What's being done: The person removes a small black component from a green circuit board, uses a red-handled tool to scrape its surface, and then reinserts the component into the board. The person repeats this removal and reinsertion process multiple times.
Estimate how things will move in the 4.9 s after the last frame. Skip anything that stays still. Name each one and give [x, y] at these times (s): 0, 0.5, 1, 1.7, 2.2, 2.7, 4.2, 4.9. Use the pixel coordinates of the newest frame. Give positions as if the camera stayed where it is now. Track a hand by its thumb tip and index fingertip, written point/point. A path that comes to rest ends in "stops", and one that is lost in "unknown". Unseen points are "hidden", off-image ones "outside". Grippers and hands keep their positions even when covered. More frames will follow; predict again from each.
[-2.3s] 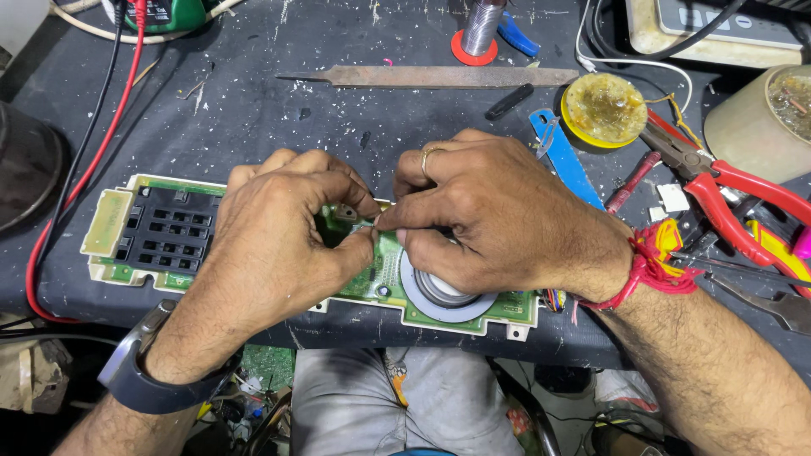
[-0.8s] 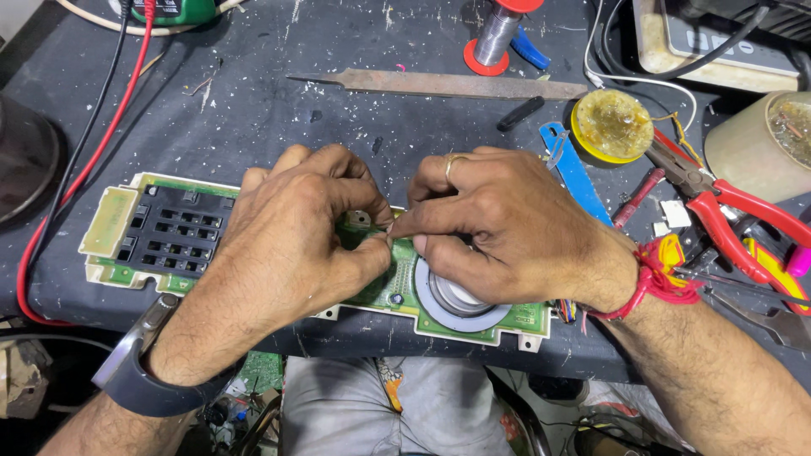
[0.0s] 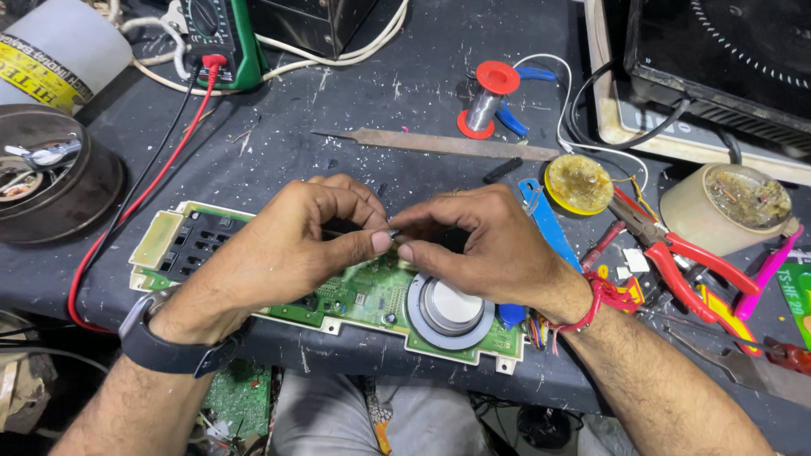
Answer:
small black component: [394, 236] [394, 234] [400, 220] [402, 222] [460, 165] [459, 151] [449, 145] [453, 165]
left hand: [392, 244]/[386, 246] [390, 237]/[393, 241] [396, 228]/[397, 214] [398, 233]/[389, 229] [387, 179]/[392, 148] [442, 163]/[444, 148] [433, 155]/[434, 134] [451, 173]/[456, 150]
right hand: [404, 253]/[390, 227] [408, 237]/[397, 230] [413, 225]/[411, 221] [416, 225]/[409, 213] [472, 172]/[469, 162] [477, 156]/[462, 156] [467, 164]/[475, 138] [461, 163]/[466, 145]

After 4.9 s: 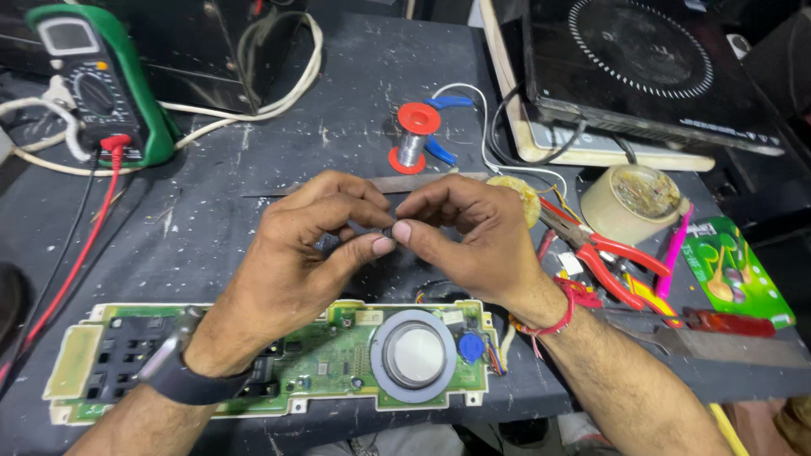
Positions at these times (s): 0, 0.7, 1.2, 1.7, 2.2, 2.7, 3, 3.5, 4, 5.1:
small black component: [388, 233] [400, 227] [393, 245] [394, 245] [396, 244] [394, 245] [392, 247] [391, 244] [401, 243] [404, 238]
red-handled precision screwdriver: [545, 246] [530, 263] [552, 238] [614, 191] [499, 208] [497, 209] [500, 212] [504, 213] [503, 216] [517, 236]
left hand: [387, 243]/[388, 221] [398, 237]/[393, 217] [389, 260]/[384, 239] [391, 260]/[383, 240] [391, 263]/[383, 233] [393, 260]/[382, 237] [392, 261]/[381, 241] [389, 260]/[381, 240] [397, 261]/[394, 236] [398, 251]/[408, 235]
right hand: [395, 228]/[396, 209] [555, 269]/[548, 256] [540, 261]/[558, 239] [616, 195]/[602, 165] [457, 224]/[472, 201] [458, 226]/[469, 202] [454, 229]/[469, 207] [455, 227]/[472, 208] [464, 227]/[480, 205] [465, 242]/[503, 223]

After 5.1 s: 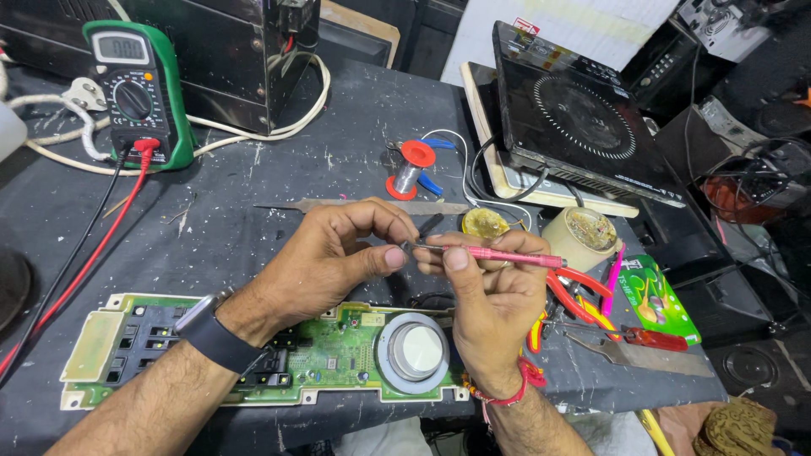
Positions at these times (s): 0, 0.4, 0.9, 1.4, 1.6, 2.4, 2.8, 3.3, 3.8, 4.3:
small black component: [407, 247] [409, 249] [405, 259] [379, 253] [381, 252] [385, 261] [388, 261] [385, 261] [386, 262] [395, 265]
red-handled precision screwdriver: [497, 255] [494, 264] [480, 270] [574, 244] [602, 255] [507, 272] [511, 276] [518, 254] [513, 284] [543, 251]
left hand: [402, 257]/[410, 245] [403, 259]/[410, 246] [405, 270]/[409, 258] [378, 262]/[385, 248] [379, 258]/[384, 247] [381, 265]/[386, 255] [382, 266]/[388, 257] [381, 268]/[388, 257] [382, 269]/[387, 260] [386, 275]/[393, 265]
right hand: [462, 252]/[493, 238] [450, 259]/[489, 250] [434, 268]/[476, 258] [533, 254]/[555, 239] [568, 262]/[561, 254] [512, 284]/[523, 274] [511, 288]/[517, 279] [514, 273]/[530, 271] [512, 296]/[519, 285] [532, 270]/[529, 273]

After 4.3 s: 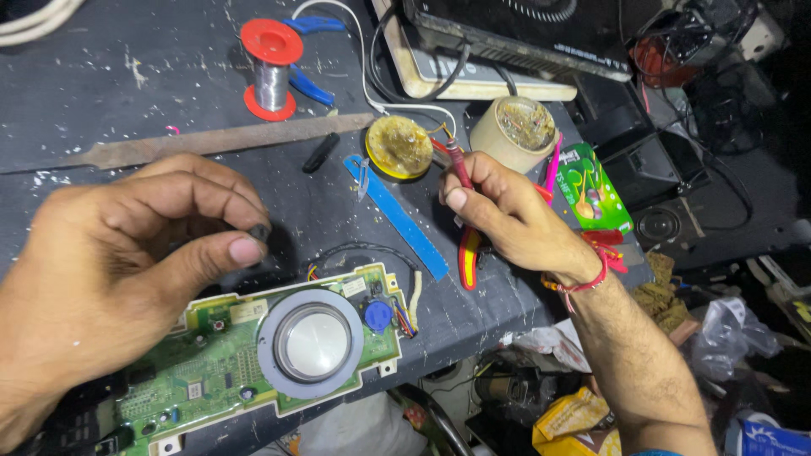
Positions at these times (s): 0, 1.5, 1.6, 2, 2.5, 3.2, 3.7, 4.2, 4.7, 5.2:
small black component: [257, 233] [248, 226] [247, 224] [242, 224] [248, 227] [248, 226] [251, 228] [250, 234] [254, 245] [247, 240]
red-handled precision screwdriver: [461, 171] [326, 312] [327, 307] [304, 337] [371, 289] [368, 310] [370, 293] [392, 212] [368, 210] [357, 221]
left hand: [247, 249]/[254, 233] [244, 244]/[250, 222] [244, 244]/[250, 222] [243, 243]/[250, 222] [244, 245]/[253, 226] [245, 241]/[253, 223] [246, 245]/[254, 224] [245, 255]/[252, 233] [251, 262]/[256, 244] [247, 257]/[243, 247]
right hand: [450, 198]/[448, 201] [257, 252]/[240, 235] [259, 250]/[240, 233] [264, 253]/[229, 231] [268, 240]/[255, 227] [264, 244]/[240, 227] [270, 238]/[262, 226] [292, 223]/[283, 206] [275, 237]/[281, 220] [266, 240]/[276, 224]

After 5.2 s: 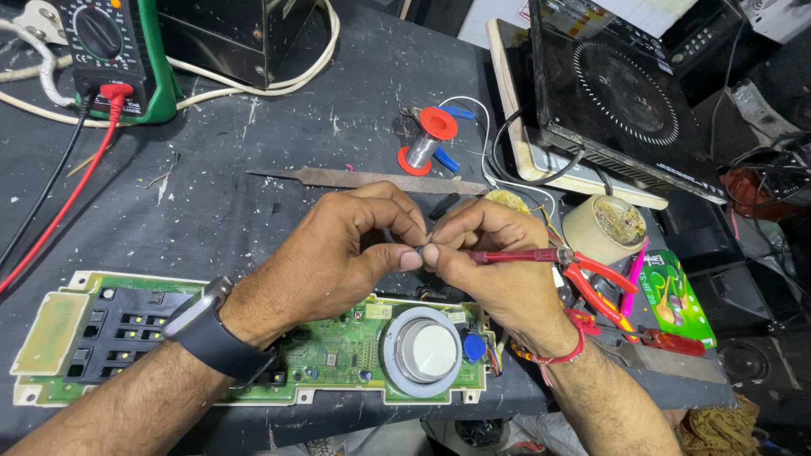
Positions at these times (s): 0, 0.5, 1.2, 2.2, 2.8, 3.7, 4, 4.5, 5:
small black component: [419, 250] [426, 250] [428, 232] [438, 230] [437, 232] [433, 217] [425, 222] [414, 232] [417, 236]
red-handled precision screwdriver: [502, 256] [515, 252] [510, 250] [513, 281] [510, 281] [496, 279] [489, 275] [478, 273] [485, 268]
left hand: [419, 261]/[419, 253] [423, 262]/[427, 254] [428, 248]/[428, 225] [427, 242]/[413, 226] [424, 248]/[416, 232] [424, 228]/[415, 221] [415, 222]/[413, 222] [410, 237]/[411, 240] [410, 232]/[413, 247]
right hand: [430, 253]/[439, 244] [435, 250]/[445, 241] [445, 232]/[468, 204] [452, 238]/[452, 227] [450, 239]/[451, 227] [441, 226]/[449, 220] [430, 228]/[439, 223] [421, 236]/[424, 228] [426, 238]/[423, 231]

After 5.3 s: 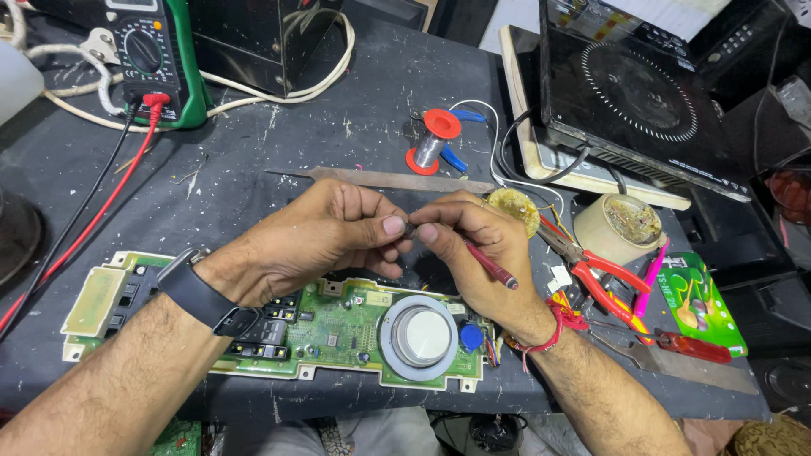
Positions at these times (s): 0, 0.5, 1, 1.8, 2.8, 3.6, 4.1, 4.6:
small black component: [411, 228] hidden hidden hidden hidden hidden hidden [355, 284]
red-handled precision screwdriver: [485, 261] [455, 235] [450, 227] stops
left hand: [399, 221]/[408, 241] [383, 236]/[382, 251] [359, 293]/[346, 290] [355, 293]/[354, 280] [349, 297]/[358, 274] [348, 299]/[358, 274] [350, 299]/[357, 275] [349, 300]/[349, 280]
right hand: [425, 230]/[417, 222] [431, 253]/[448, 225] [432, 252]/[452, 210] [435, 249]/[453, 209] [438, 254]/[456, 216] [432, 261]/[455, 229] [431, 261]/[451, 229] [398, 312]/[376, 285]

